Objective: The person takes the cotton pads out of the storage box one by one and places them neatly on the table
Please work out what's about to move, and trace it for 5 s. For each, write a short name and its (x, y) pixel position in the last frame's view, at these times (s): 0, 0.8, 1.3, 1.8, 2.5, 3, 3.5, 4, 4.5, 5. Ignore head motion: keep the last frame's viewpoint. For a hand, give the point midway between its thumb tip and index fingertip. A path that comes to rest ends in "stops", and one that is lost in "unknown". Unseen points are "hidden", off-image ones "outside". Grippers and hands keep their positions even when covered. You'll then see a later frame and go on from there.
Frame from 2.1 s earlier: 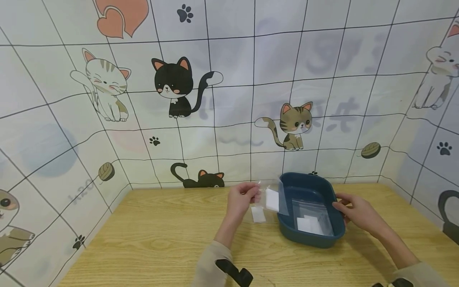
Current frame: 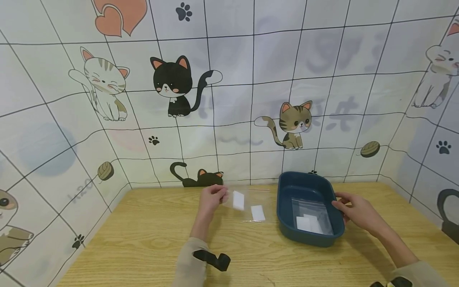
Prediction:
clear zip bag with white cotton pad: (238, 198) (230, 201) (227, 202) (227, 204) (229, 205) stops
left hand: (229, 190) (223, 194) (220, 195) (217, 197) (216, 203) (217, 203) (217, 201) (220, 196) (226, 192) (233, 192)

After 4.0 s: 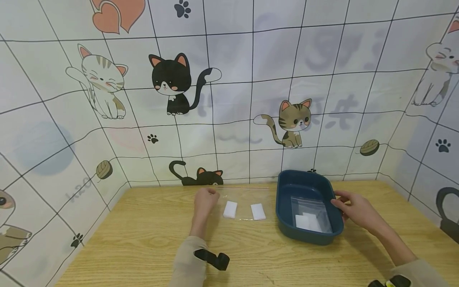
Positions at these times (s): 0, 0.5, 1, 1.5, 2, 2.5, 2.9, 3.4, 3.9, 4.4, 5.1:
left hand: (219, 194) (225, 191) (232, 190) (242, 189) (249, 188) (259, 189) (267, 190) (275, 191) (287, 193) (295, 196) (303, 200)

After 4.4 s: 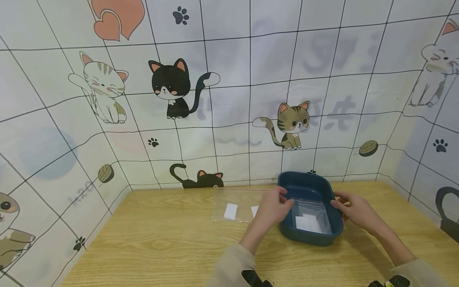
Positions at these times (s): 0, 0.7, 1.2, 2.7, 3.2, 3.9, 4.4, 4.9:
left hand: (294, 197) (302, 201) (305, 202) (298, 205) unknown

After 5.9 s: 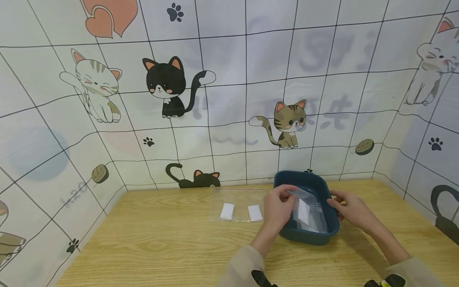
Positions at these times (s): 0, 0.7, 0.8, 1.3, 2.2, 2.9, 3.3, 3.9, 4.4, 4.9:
clear zip bag with white cotton pad: (304, 209) (293, 207) (291, 207) (282, 206) (274, 204) (261, 200) (253, 196) (239, 191) (229, 190) (218, 192)
left hand: (299, 193) (288, 192) (286, 192) (276, 191) (268, 190) (253, 185) (245, 182) (231, 178) (220, 178) (210, 181)

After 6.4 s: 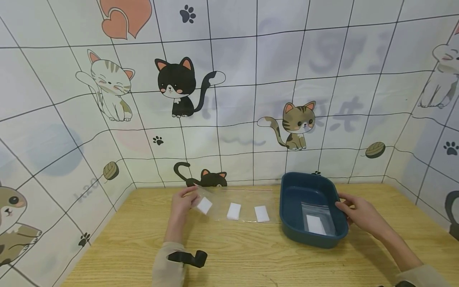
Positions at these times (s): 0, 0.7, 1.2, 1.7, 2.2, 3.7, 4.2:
left hand: (199, 192) (194, 198) (190, 202) (190, 204) (191, 203) (198, 191) (209, 188)

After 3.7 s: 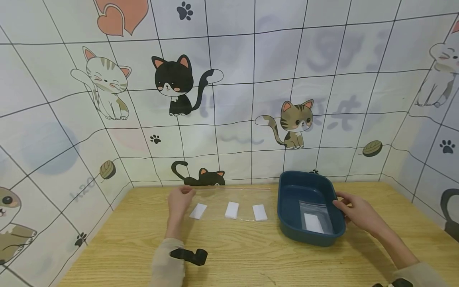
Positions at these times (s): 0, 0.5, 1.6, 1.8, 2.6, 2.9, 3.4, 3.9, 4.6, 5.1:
left hand: (196, 190) (207, 187) (231, 187) (234, 187) (250, 187) (257, 187) (270, 191) (280, 193) (290, 196) (297, 198)

